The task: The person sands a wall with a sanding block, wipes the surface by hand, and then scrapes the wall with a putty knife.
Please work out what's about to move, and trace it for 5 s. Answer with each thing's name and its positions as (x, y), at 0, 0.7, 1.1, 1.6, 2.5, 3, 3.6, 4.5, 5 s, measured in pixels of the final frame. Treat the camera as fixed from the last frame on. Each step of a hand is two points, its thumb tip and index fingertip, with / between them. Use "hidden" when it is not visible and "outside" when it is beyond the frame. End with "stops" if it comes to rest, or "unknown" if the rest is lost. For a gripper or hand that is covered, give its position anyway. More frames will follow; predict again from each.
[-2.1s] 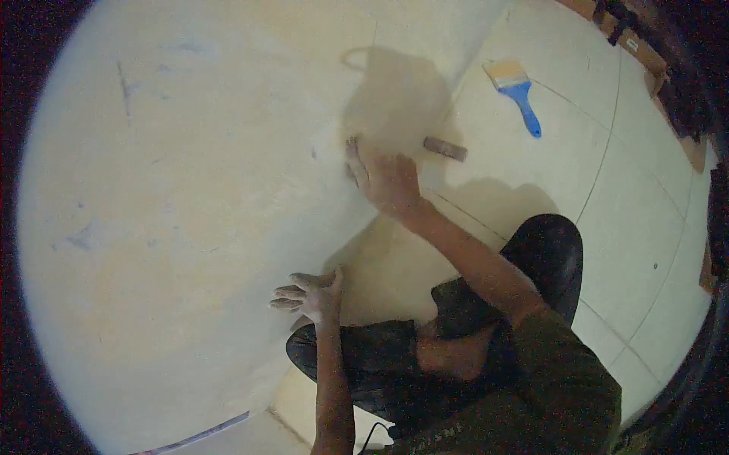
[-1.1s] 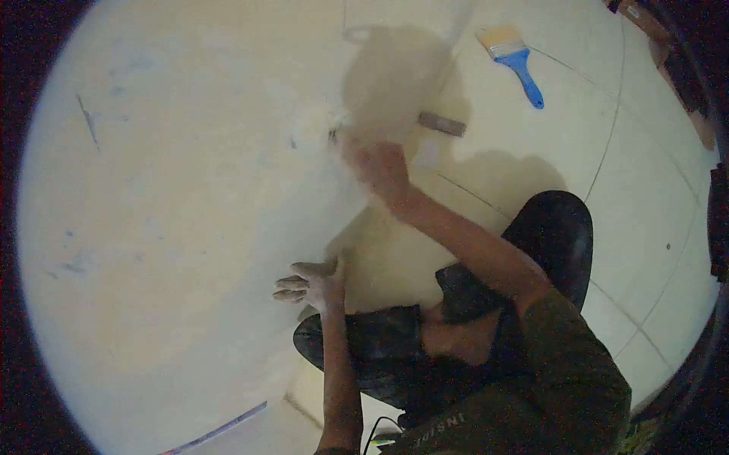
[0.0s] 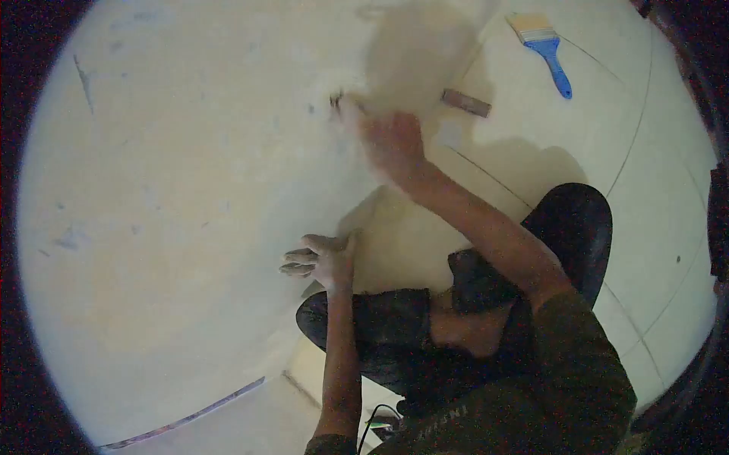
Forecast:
folded sandpaper sanding block: (338, 107) (323, 167) (342, 117) (336, 105) (368, 97) (355, 114) (360, 100) (353, 88) (343, 112)
left hand: (356, 240)/(295, 241) (356, 235)/(301, 234) (356, 239)/(303, 238) (357, 238)/(303, 237) (355, 239)/(301, 236) (354, 243)/(309, 233) (347, 246)/(313, 236) (351, 241)/(316, 230) (352, 242)/(317, 231)
right hand: (354, 132)/(346, 121) (329, 174)/(332, 160) (343, 134)/(352, 120) (364, 117)/(356, 94) (365, 117)/(371, 102) (364, 130)/(362, 104) (373, 122)/(368, 100) (357, 105)/(359, 91) (351, 132)/(349, 116)

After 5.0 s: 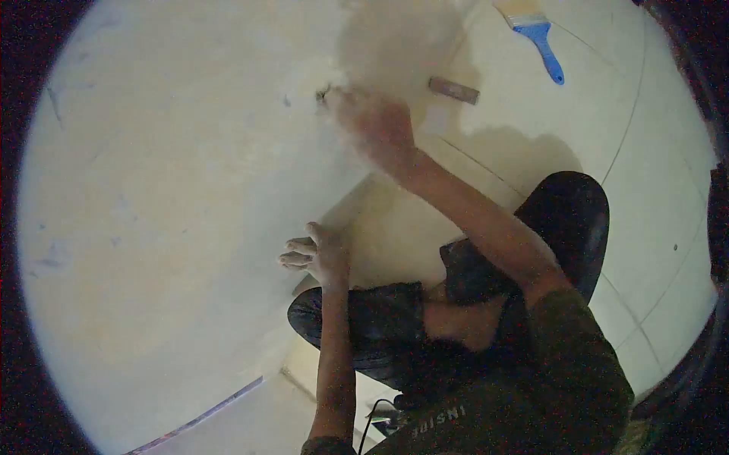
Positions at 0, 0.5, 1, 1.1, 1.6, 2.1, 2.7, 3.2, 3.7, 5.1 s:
folded sandpaper sanding block: (326, 98) (343, 120) (337, 111) (323, 140) (334, 130) (311, 113) (303, 166) (321, 137) (334, 127) (353, 107)
right hand: (335, 118)/(332, 102) (355, 128)/(353, 113) (352, 131)/(341, 107) (339, 150)/(327, 131) (341, 138)/(335, 121) (330, 142)/(314, 123) (307, 175)/(312, 163) (324, 159)/(326, 144) (336, 144)/(341, 135) (357, 125)/(359, 113)

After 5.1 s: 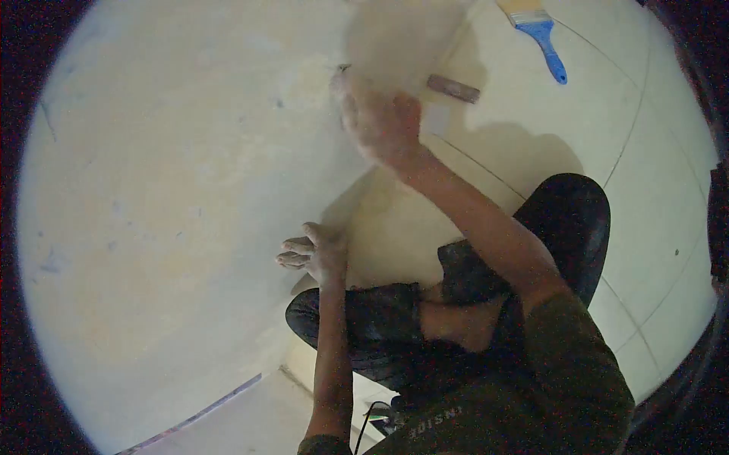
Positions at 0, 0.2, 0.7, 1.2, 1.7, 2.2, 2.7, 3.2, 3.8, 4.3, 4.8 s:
folded sandpaper sanding block: (343, 82) (318, 104) (338, 89) (332, 90) (318, 93) (313, 93) (313, 97) (321, 113) (330, 110) (318, 116) (325, 106)
right hand: (347, 102)/(350, 88) (330, 117)/(327, 99) (343, 101)/(344, 86) (338, 104)/(334, 87) (328, 114)/(326, 101) (335, 117)/(326, 93) (324, 117)/(321, 94) (316, 115)/(328, 112) (336, 119)/(338, 101) (321, 127)/(325, 118) (323, 105)/(330, 97)

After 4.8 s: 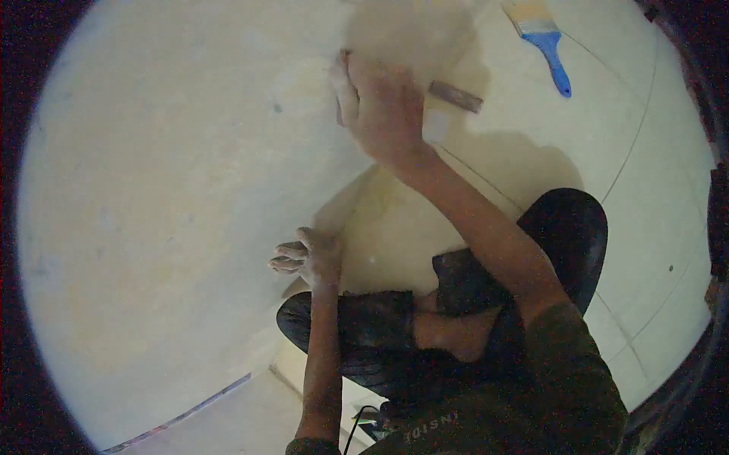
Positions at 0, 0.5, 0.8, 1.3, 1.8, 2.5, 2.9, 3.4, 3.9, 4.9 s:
folded sandpaper sanding block: (342, 82) (327, 58) (304, 65) (303, 98) (301, 103) (312, 86) (335, 80) (329, 79) (329, 102) (311, 100)
left hand: (337, 241)/(299, 231) (337, 236)/(293, 226) (336, 235)/(296, 227) (336, 236)/(292, 226) (337, 237)/(292, 229) (338, 238)/(288, 229) (337, 235)/(290, 226) (325, 237)/(280, 230) (330, 232)/(288, 221) (331, 236)/(294, 222)
right hand: (339, 80)/(348, 73) (338, 77)/(337, 65) (313, 87)/(318, 72) (328, 118)/(322, 99) (323, 120)/(321, 98) (320, 110)/(322, 98) (336, 93)/(341, 83) (321, 92)/(328, 84) (333, 118)/(326, 102) (320, 124)/(315, 105)

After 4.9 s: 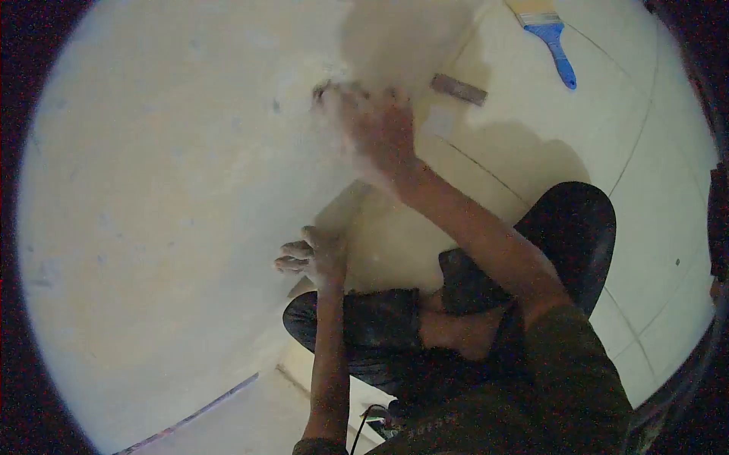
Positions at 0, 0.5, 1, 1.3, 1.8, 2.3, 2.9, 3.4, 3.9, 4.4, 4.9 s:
folded sandpaper sanding block: (321, 96) (302, 130) (321, 128) (318, 116) (317, 105) (313, 116) (213, 404) (435, 197) (405, 212) (426, 186) (402, 193)
left hand: (342, 239)/(303, 225) (341, 237)/(301, 225) (341, 230)/(300, 225) (339, 234)/(304, 229) (341, 237)/(302, 224) (342, 235)/(301, 226) (350, 245)/(326, 217) unknown
right hand: (332, 123)/(325, 101) (312, 138)/(316, 130) (316, 131)/(327, 122) (318, 126)/(331, 118) (315, 117)/(329, 109) (328, 138)/(323, 113) (215, 419)/(248, 411) (417, 199)/(438, 172) (394, 219)/(407, 191) (419, 195)/(431, 159) (390, 214)/(396, 179)

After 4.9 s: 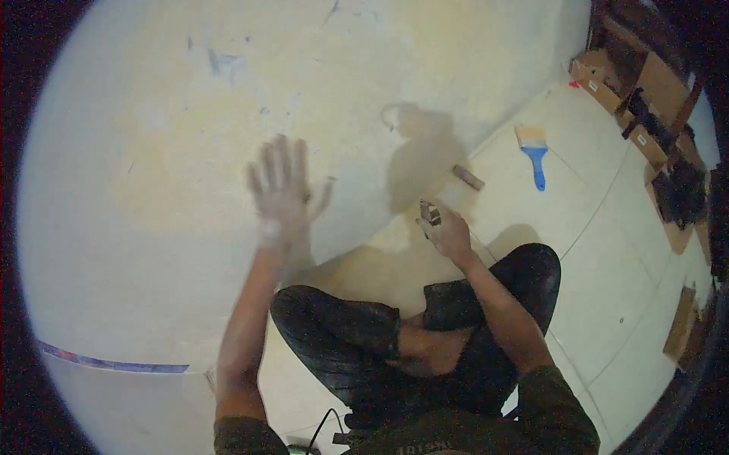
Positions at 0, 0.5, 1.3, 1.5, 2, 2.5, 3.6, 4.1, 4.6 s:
folded sandpaper sanding block: (429, 213) (429, 219) (429, 231) (437, 228) (333, 179) (333, 203) (322, 186) (322, 187) (332, 180)
left hand: (327, 182)/(296, 140) (312, 210)/(282, 169) (358, 253)/(353, 231) (347, 249)/(343, 245) (352, 247)/(347, 229) (361, 239)/(355, 227) (365, 238)/(359, 236) (373, 240)/(368, 237) (367, 239)/(362, 237)
right hand: (419, 222)/(427, 205) (422, 222)/(432, 215) (423, 226)/(427, 219) (432, 224)/(436, 217) (330, 177)/(341, 170) (333, 199)/(340, 193) (324, 176)/(329, 181) (324, 178)/(329, 183) (333, 172)/(338, 180)

